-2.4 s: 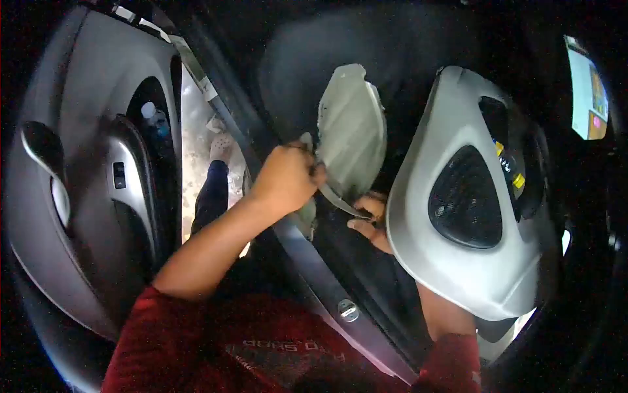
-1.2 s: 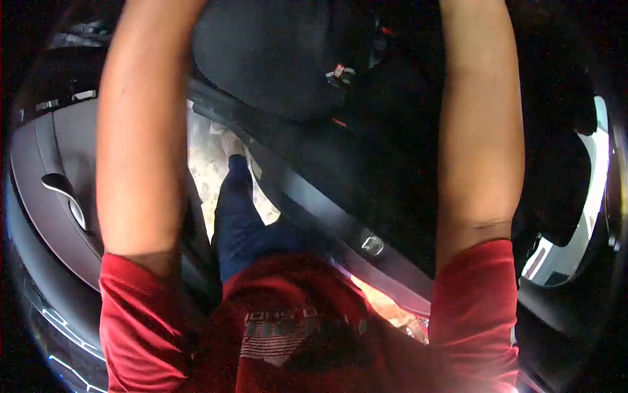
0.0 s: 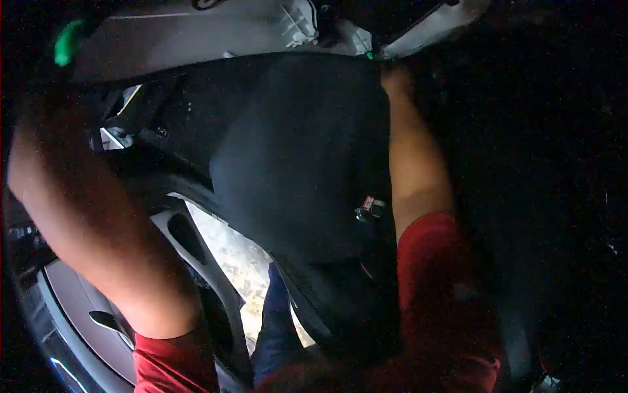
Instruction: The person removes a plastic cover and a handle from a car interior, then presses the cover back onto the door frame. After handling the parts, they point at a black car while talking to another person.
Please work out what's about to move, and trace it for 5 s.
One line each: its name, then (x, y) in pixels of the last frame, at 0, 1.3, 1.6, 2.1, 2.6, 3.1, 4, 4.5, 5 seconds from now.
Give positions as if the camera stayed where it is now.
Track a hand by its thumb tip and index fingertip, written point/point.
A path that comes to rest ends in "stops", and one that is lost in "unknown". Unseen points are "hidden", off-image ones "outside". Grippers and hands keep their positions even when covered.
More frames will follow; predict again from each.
grey door trim panel with speaker grille: (275, 25) (288, 33) (275, 29) (276, 38) (271, 40) (259, 41) (251, 52) (364, 66) (373, 81)
left hand: (90, 131)/(98, 129) (91, 144)/(95, 134) (79, 127)/(83, 114) (92, 148)/(92, 132) (102, 166)/(102, 147) (107, 170)/(104, 146) (106, 148)/(102, 117) (113, 137)/(110, 106) (120, 150)/(116, 117)
right hand: (380, 61)/(391, 54) (395, 77)/(398, 78) (405, 85)/(408, 93) (403, 69)/(400, 68) (388, 85)/(386, 81) (394, 69)/(395, 73) (316, 255)/(304, 255) (387, 149)/(396, 146) (393, 126)/(402, 120)

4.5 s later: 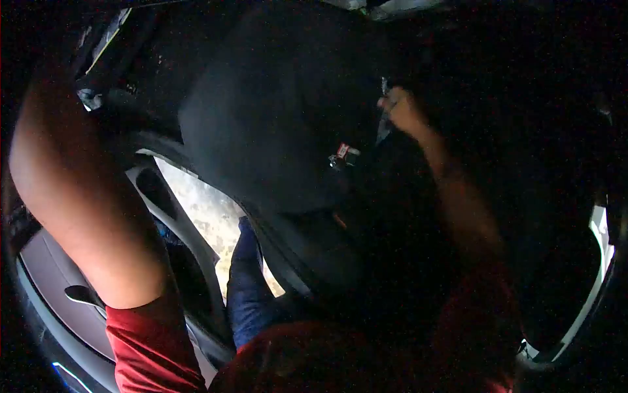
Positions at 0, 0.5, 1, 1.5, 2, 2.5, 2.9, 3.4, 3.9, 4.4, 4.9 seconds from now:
grey door trim panel with speaker grille: (383, 6) (392, 25) (391, 13) (376, 11) (398, 16) (401, 9) (390, 12) (371, 18) (400, 21) (388, 11) (479, 112)
thin clear plastic wrapper strip: (385, 88) (392, 94) (401, 101) (389, 98) (373, 94) (398, 90) (372, 104) (377, 111) (411, 68) (397, 67) hidden
left hand: (57, 100)/(54, 63) (66, 114)/(61, 74) (65, 125)/(57, 86) (65, 130)/(57, 93) (63, 136)/(54, 102) (63, 135)/(55, 103) (67, 137)/(58, 105) (70, 146)/(60, 116) (69, 124)/(62, 91) (68, 120)/(62, 87) unknown
right hand: (377, 103)/(386, 101) (382, 80)/(393, 75) (404, 92)/(399, 90) (418, 107)/(420, 105) (405, 86)/(398, 89) (410, 97)/(405, 94) (379, 143)/(383, 140) (396, 151)/(402, 149) (407, 79)/(409, 73) (391, 71)/(394, 64) unknown

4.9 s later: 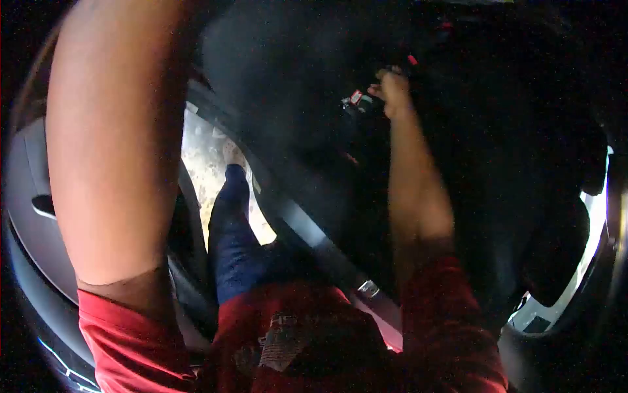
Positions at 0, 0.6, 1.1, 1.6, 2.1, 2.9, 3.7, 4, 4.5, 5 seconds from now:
grey ribbed plastic cover with handle piece: hidden hidden (238, 197) (193, 215) (246, 271) hidden (230, 346) (223, 347) (217, 344) (214, 347)
grey door trim panel with speaker grille: (506, 39) (541, 137) (474, 171) (474, 171) (474, 171) (474, 171) (474, 171) (474, 171) hidden hidden
black triangular plastic trim piece: hidden hidden (299, 152) (296, 199) outside outside outside outside outside outside
thin clear plastic wrapper strip: hidden hidden (284, 161) hidden hidden outside outside outside outside hidden
red and black police car door: (37, 211) (37, 211) (37, 211) (37, 211) (37, 211) (37, 211) outside outside outside outside

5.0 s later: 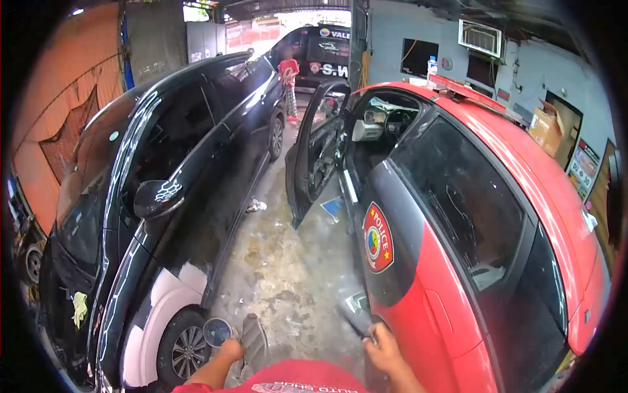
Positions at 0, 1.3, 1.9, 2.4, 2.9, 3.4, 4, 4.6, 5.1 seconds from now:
grey ribbed plastic cover with handle piece: (251, 344) (260, 334) (315, 321) (320, 321) (329, 327) (327, 329) (330, 321) (249, 303) (268, 239)
black triangular plastic trim piece: (354, 320) (330, 360) (302, 356) (304, 363) (305, 366) (304, 367) (312, 359) (387, 230) (335, 177)
thin clear plastic wrapper strip: hidden hidden (323, 333) (378, 355) (395, 356) hidden hidden hidden hidden
left hand: (246, 349)/(237, 349) (255, 339)/(247, 340) (298, 342)/(295, 342) (301, 344)/(298, 343) (313, 344)/(306, 344) (312, 343)/(304, 345) (311, 332)/(302, 334) (244, 313)/(231, 307) (263, 242)/(256, 242)
right hand: (366, 340)/(372, 332) (349, 366)/(347, 359) (330, 359)/(328, 350) (377, 358)/(375, 357) (395, 359)/(394, 357) (397, 357)/(396, 343) (336, 358)/(334, 347) (400, 239)/(398, 233) (349, 179)/(350, 177)

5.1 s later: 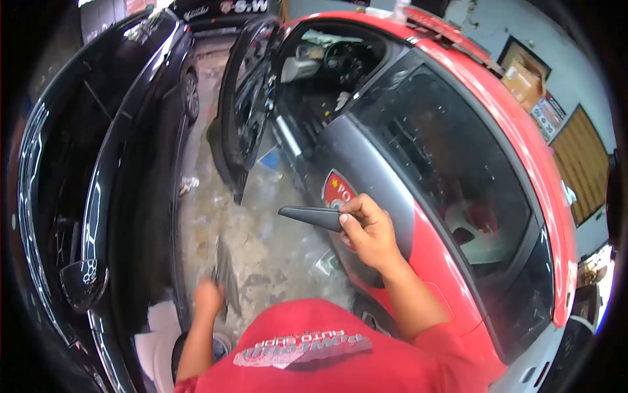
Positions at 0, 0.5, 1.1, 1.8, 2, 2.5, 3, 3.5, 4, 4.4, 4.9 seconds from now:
grey ribbed plastic cover with handle piece: (226, 277) (267, 172) (256, 128) (246, 125) (246, 123) (247, 117) (252, 116) (250, 115) (255, 115) stops
black triangular plastic trim piece: (315, 217) (245, 215) (247, 169) (225, 174) (231, 167) (231, 157) (230, 147) (233, 155) (231, 141) (227, 148) (234, 154)
left hand: (222, 285)/(214, 286) (258, 188)/(252, 192) (246, 145)/(241, 149) (233, 145)/(229, 149) (233, 142)/(228, 146) (235, 133)/(231, 137) (238, 132)/(234, 135) stops
right hand: (342, 219)/(342, 214) (259, 202)/(259, 199) (256, 140)/(255, 132) (234, 143)/(232, 137) (244, 124)/(245, 123) (246, 137)/(251, 132) (244, 131)/(248, 128) (276, 100)/(277, 106) (244, 122)/(243, 119) (242, 132)/(243, 128) (307, 86)/(303, 94)

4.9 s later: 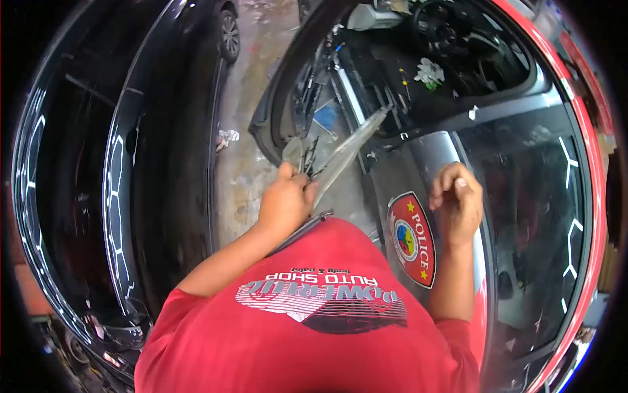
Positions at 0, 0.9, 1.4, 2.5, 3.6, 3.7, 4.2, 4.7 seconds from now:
grey ribbed plastic cover with handle piece: (341, 157) (349, 153) (354, 152) (344, 148) (363, 157) (362, 156) (376, 150) (389, 143)
black triangular plastic trim piece: (302, 230) (301, 223) (308, 219) (309, 219) (316, 225) (315, 225) (326, 229) hidden
left hand: (314, 187)/(305, 186) (321, 181)/(310, 179) (325, 180)/(315, 177) (321, 178)/(311, 180) (331, 185)/(321, 184) (332, 184)/(322, 184) (342, 181)/(332, 180) (356, 160)/(346, 155)
right hand: (460, 177)/(446, 185) (418, 184)/(412, 192) (415, 185)/(410, 193) (399, 185)/(391, 187) (377, 214)/(386, 208) (381, 217)/(388, 206) (355, 231)/(356, 215) unknown

